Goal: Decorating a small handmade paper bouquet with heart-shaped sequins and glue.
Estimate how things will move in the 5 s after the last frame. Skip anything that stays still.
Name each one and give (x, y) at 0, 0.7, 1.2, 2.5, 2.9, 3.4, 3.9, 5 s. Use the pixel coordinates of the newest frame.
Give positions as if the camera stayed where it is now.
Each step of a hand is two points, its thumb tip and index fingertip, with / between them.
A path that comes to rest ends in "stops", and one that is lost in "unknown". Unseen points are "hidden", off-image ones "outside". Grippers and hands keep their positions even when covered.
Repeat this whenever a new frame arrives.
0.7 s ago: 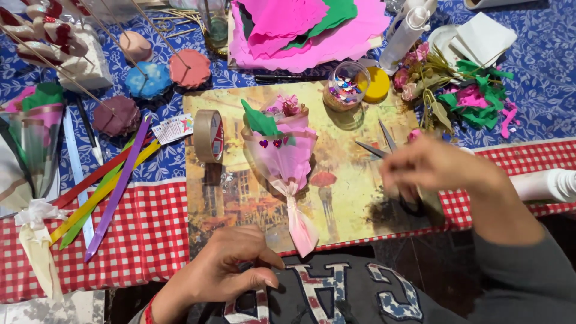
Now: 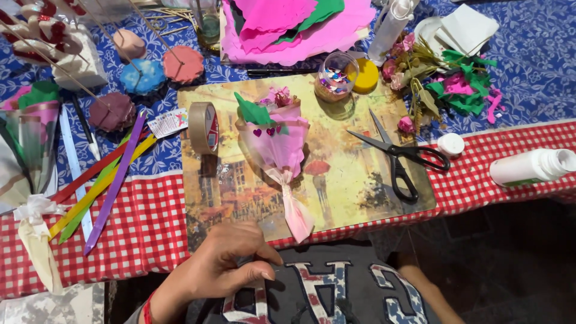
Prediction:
yellow jar lid: (364, 76) (364, 76) (364, 76) (393, 77) (332, 69) (333, 76) (336, 82) (513, 91)
clear jar of sequins: (336, 80) (336, 80) (336, 80) (336, 80) (336, 80) (318, 93) (320, 100) hidden
left hand: (274, 276)/(273, 263) (273, 275)/(274, 262) (275, 272)/(273, 258) (264, 275)/(249, 256) (263, 273)/(250, 255) (262, 265)/(249, 254) (262, 261)/(249, 252) (200, 200)/(191, 201)
right hand: (396, 274)/(394, 279) (372, 292)/(365, 290) (431, 197)/(420, 189) (388, 90)/(393, 57) (322, 79)/(327, 52) (319, 83)/(324, 60) (323, 93)/(324, 72) (494, 119)/(526, 88)

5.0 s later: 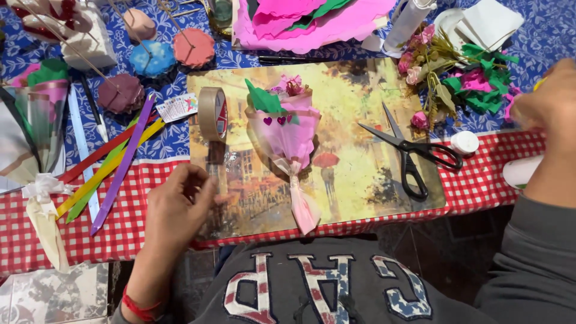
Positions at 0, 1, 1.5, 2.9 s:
yellow jar lid: (540, 85) (542, 113) stops
purple ribbon: (124, 163) (134, 141) (82, 110) (321, 108)
left hand: (214, 180)/(204, 181) (139, 147)/(127, 142) (76, 136)/(85, 136) (310, 117)/(299, 120)
right hand: (516, 115)/(554, 82) (450, 112)/(444, 129) (401, 138)/(401, 147) (334, 112)/(326, 97)

